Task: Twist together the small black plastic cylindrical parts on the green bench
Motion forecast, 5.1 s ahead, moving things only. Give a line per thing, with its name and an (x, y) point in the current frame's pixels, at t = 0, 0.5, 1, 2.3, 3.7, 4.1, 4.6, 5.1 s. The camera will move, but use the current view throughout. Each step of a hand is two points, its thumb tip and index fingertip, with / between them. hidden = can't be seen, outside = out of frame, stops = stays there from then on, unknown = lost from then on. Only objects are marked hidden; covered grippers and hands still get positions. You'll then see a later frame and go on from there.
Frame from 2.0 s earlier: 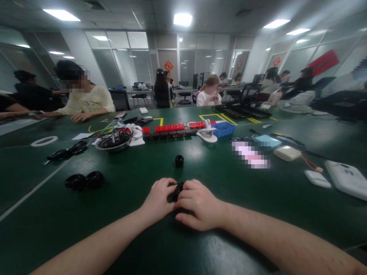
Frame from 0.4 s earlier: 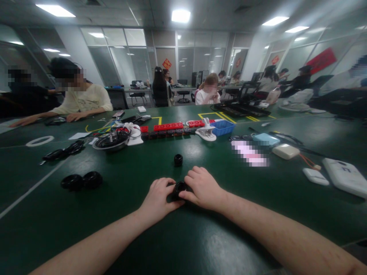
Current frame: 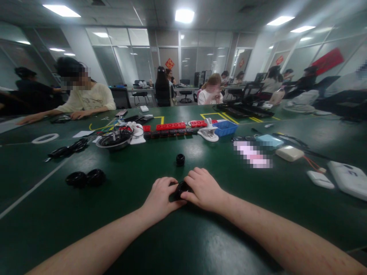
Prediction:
right hand: (177, 195)/(188, 187) (175, 201)/(181, 187) (178, 199)/(174, 183) (180, 201)/(179, 190) (184, 186)/(189, 188) (178, 193)/(188, 185) (174, 201)/(181, 184) (175, 201)/(176, 183)

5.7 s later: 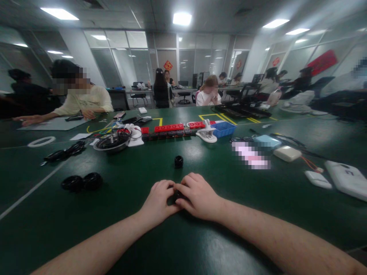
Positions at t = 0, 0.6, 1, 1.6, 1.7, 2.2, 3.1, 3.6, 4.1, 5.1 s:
black plastic cylindrical connector: (176, 196) (177, 197) (178, 195) (177, 197) (177, 197) (173, 189) (176, 186) (175, 186) (176, 187) (171, 191)
left hand: (180, 204)/(180, 196) (182, 206)/(181, 195) (182, 206)/(182, 194) (182, 206)/(182, 195) (182, 206)/(181, 195) (178, 195)/(176, 188) (177, 195)/(175, 190) (177, 195)/(175, 190) (175, 196)/(175, 189) (175, 198)/(175, 190)
right hand: (178, 201)/(175, 189) (180, 201)/(175, 189) (180, 202)/(175, 187) (180, 202)/(177, 192) (181, 202)/(177, 192) (180, 191)/(171, 187) (185, 195)/(188, 199) (180, 183)/(187, 184) (171, 198)/(179, 181) (170, 197)/(173, 182)

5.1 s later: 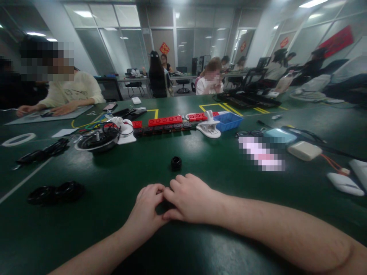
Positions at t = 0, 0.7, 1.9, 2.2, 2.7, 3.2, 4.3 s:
black plastic cylindrical connector: (166, 205) (165, 206) (168, 201) (168, 201) (170, 202) (166, 204) (170, 199)
left hand: (171, 211)/(171, 202) (171, 211)/(171, 201) (177, 217)/(170, 201) (175, 214)/(172, 203) (175, 213)/(173, 202) (169, 209)/(171, 204) (170, 208)/(171, 203)
right hand: (163, 218)/(168, 194) (165, 213)/(168, 196) (172, 204)/(167, 197) (170, 208)/(168, 197) (166, 213)/(172, 196) (170, 212)/(169, 202) (172, 206)/(183, 209)

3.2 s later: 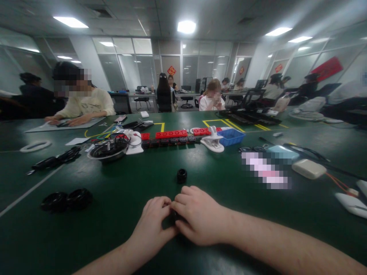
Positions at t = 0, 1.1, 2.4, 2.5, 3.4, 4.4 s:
black plastic cylindrical connector: (173, 217) (176, 211) (177, 216) (177, 217) (176, 217) (184, 216)
left hand: (175, 223)/(177, 217) (176, 222)/(177, 217) (182, 230)/(177, 219) (182, 230)/(178, 219) (181, 232)/(179, 219) (189, 232)/(181, 220)
right hand: (177, 224)/(176, 215) (179, 219)/(190, 223) (174, 224)/(186, 209) (172, 233)/(183, 210) (175, 226)/(178, 215) (192, 226)/(184, 213)

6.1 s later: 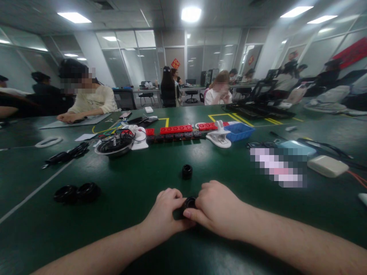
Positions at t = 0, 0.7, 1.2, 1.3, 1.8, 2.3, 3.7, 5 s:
right hand: (184, 213)/(204, 216) (180, 231)/(195, 202) (187, 237)/(193, 206) (189, 227)/(192, 206) (190, 220)/(192, 205) (190, 222)/(191, 205) (186, 252)/(195, 242) (183, 223)/(201, 204)

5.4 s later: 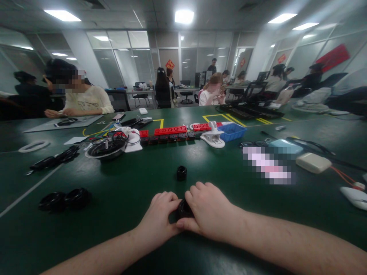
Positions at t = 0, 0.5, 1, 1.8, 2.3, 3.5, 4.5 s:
black plastic cylindrical connector: (183, 210) (181, 211) (180, 212) (181, 211) (181, 210) (175, 215) (182, 210)
left hand: (187, 222)/(182, 216) (184, 221)/(181, 216) (180, 219)/(181, 216) (182, 221)/(180, 216) (184, 221)/(180, 215) (177, 215)/(181, 215) (188, 221)/(179, 214)
right hand: (175, 224)/(191, 204) (176, 224)/(186, 206) (179, 218)/(184, 207) (179, 221)/(185, 207) (179, 222)/(187, 207) (169, 252)/(181, 237) (175, 220)/(197, 209)

